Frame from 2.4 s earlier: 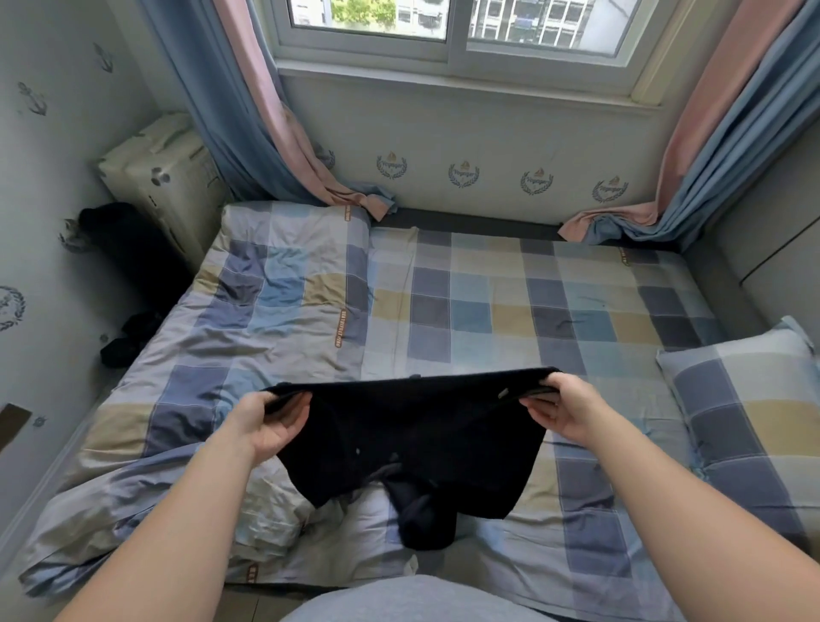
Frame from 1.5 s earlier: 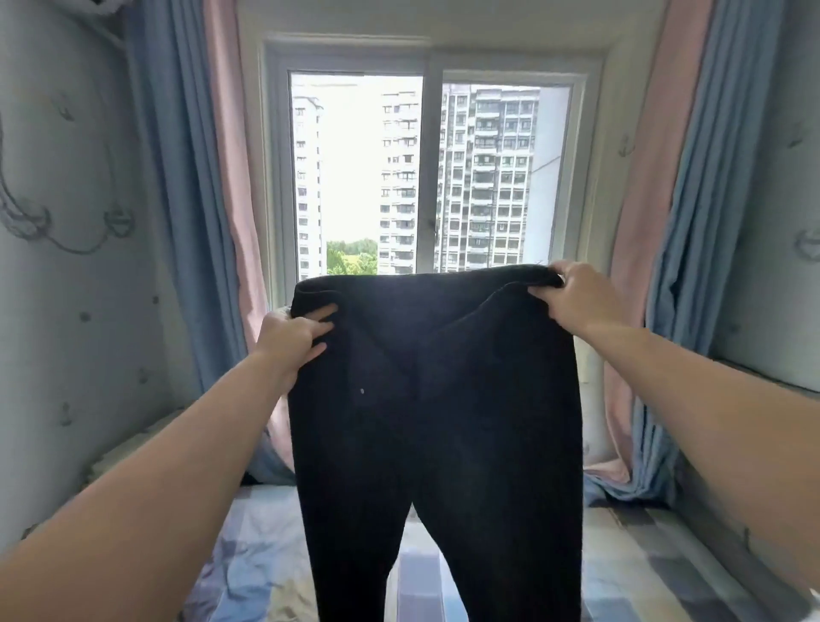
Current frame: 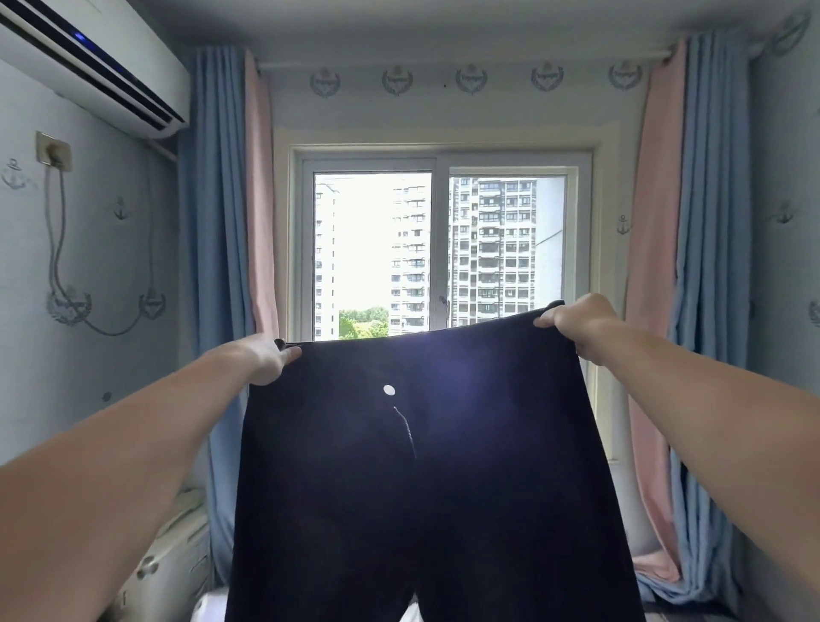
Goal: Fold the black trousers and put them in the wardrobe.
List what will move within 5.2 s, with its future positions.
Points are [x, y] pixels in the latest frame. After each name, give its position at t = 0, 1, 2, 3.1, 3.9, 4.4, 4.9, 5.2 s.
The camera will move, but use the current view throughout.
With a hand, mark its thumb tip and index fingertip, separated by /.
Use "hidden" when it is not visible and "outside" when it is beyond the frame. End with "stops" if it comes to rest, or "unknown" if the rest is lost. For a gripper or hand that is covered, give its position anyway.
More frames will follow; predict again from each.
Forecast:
black trousers: [429, 481] [409, 493] [378, 463] outside outside outside outside outside
left hand: [291, 346]/[259, 345] [406, 349]/[417, 346] [356, 325]/[365, 308] [64, 267]/[48, 229] outside outside outside outside
right hand: [529, 328]/[549, 324] [404, 320]/[417, 324] [445, 352]/[436, 363] [558, 288]/[598, 286] outside outside outside outside

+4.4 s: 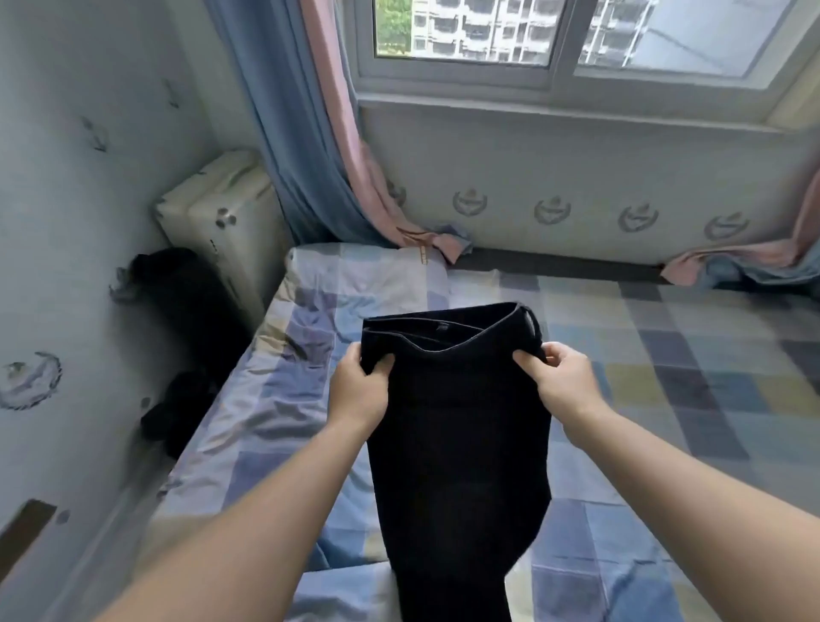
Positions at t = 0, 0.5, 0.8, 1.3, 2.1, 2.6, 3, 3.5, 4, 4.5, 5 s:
black trousers: [457, 475] [423, 464] [436, 529] [436, 529] [436, 529] [442, 560] [442, 561] [422, 567] [412, 617] outside [412, 619]
left hand: [388, 353]/[387, 356] [381, 372]/[358, 364] [398, 444]/[388, 420] [443, 578]/[424, 530] outside outside outside outside outside unknown
right hand: [513, 350]/[515, 356] [458, 364]/[470, 358] [447, 431]/[460, 410] [481, 560]/[487, 518] outside outside outside outside outside unknown

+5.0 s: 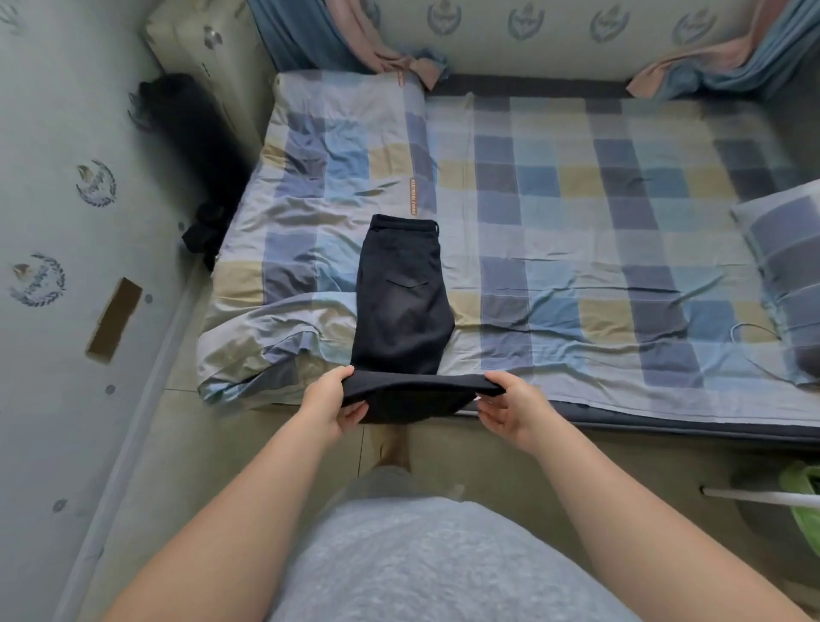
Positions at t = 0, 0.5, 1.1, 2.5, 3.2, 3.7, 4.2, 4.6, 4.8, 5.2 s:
black trousers: [404, 333] [401, 307] [406, 321] [403, 298] [406, 281] [406, 234] [409, 239] [405, 250] stops
left hand: [355, 370]/[354, 377] [356, 225]/[357, 227] [372, 213]/[376, 215] [370, 349]/[357, 352] [375, 310]/[355, 303] [374, 215]/[375, 219] [401, 216]/[376, 207] [400, 251]/[384, 226] [398, 246]/[372, 220] [392, 245]/[370, 235]
right hand: [483, 377]/[483, 382] [457, 223]/[454, 228] [444, 213]/[441, 217] [421, 357]/[428, 365] [449, 314]/[454, 318] [452, 220]/[451, 223] [419, 223]/[434, 211] [411, 256]/[415, 241] [417, 251]/[428, 233] [430, 251]/[437, 251]

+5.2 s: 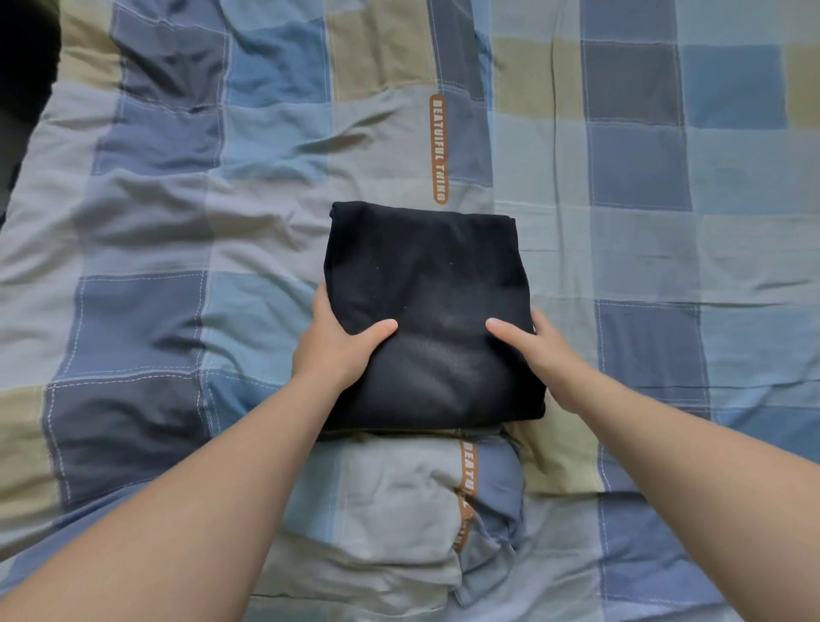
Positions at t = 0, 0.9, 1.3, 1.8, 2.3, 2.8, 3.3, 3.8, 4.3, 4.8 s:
black trousers: [433, 318] outside hidden hidden hidden hidden hidden hidden hidden hidden
left hand: [390, 318]/[335, 279] outside unknown
right hand: [486, 324]/[498, 307] outside unknown

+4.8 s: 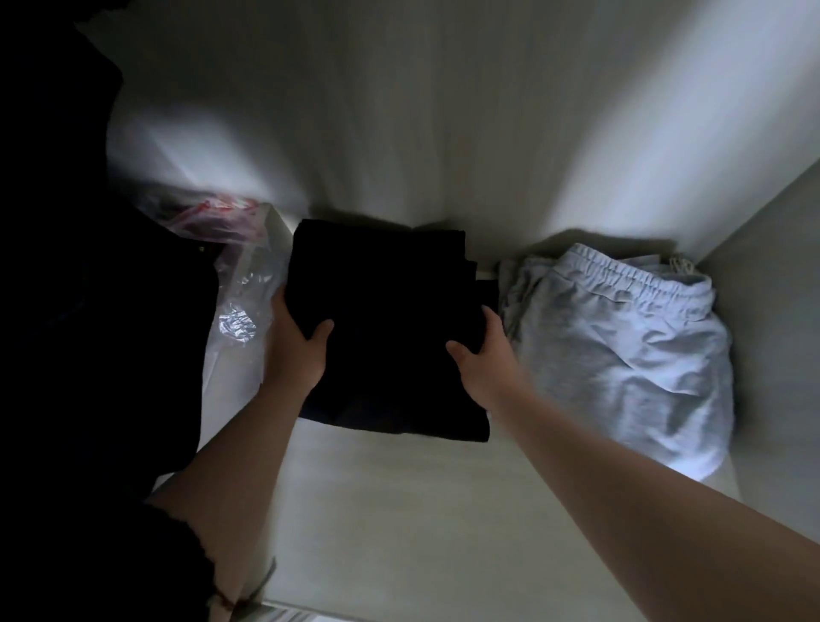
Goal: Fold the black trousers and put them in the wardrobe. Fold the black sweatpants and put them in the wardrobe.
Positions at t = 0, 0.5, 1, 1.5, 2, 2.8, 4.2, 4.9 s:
black trousers: [388, 327] [377, 313] [377, 313] [377, 313] [377, 313] [377, 313] hidden hidden
left hand: [328, 322]/[288, 283] [377, 401]/[362, 364] [393, 409]/[367, 366] outside/[441, 542] outside unknown
right hand: [449, 342]/[475, 305] [420, 434]/[403, 373] [421, 432]/[412, 373] outside/[526, 562] outside unknown

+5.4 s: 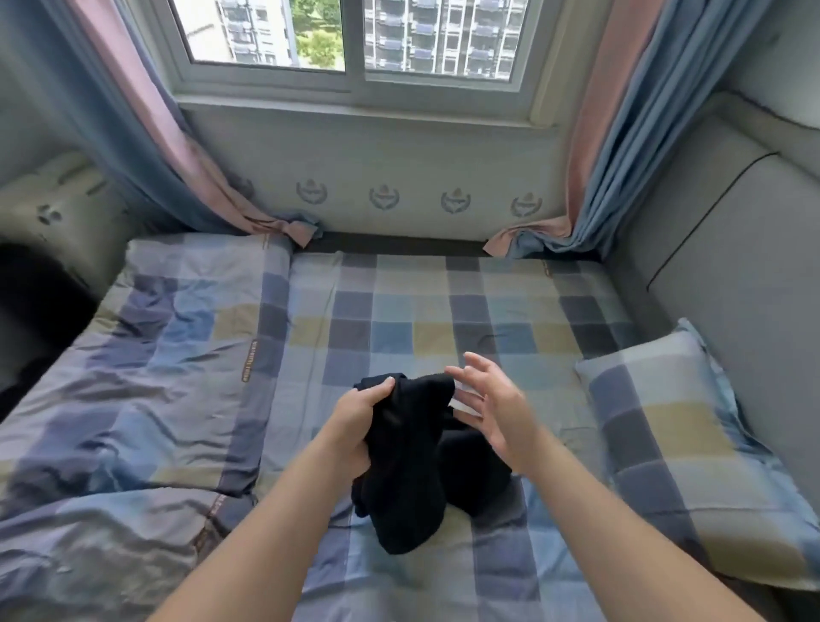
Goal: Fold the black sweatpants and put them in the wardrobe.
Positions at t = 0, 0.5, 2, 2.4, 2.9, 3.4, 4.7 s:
black sweatpants: [416, 455] [403, 445] [405, 424] [423, 405] [421, 474] [441, 452] [450, 467]
left hand: [396, 383]/[411, 397] [373, 355]/[391, 359] [406, 360]/[424, 360] [399, 296]/[408, 294] [407, 377]/[422, 379] [432, 473]/[440, 453] [416, 401]/[415, 382]
right hand: [460, 369]/[460, 354] [404, 465]/[402, 454] [440, 401]/[457, 362] [404, 451]/[402, 445] [442, 391]/[429, 396] [458, 335]/[445, 337] [476, 413]/[466, 401]

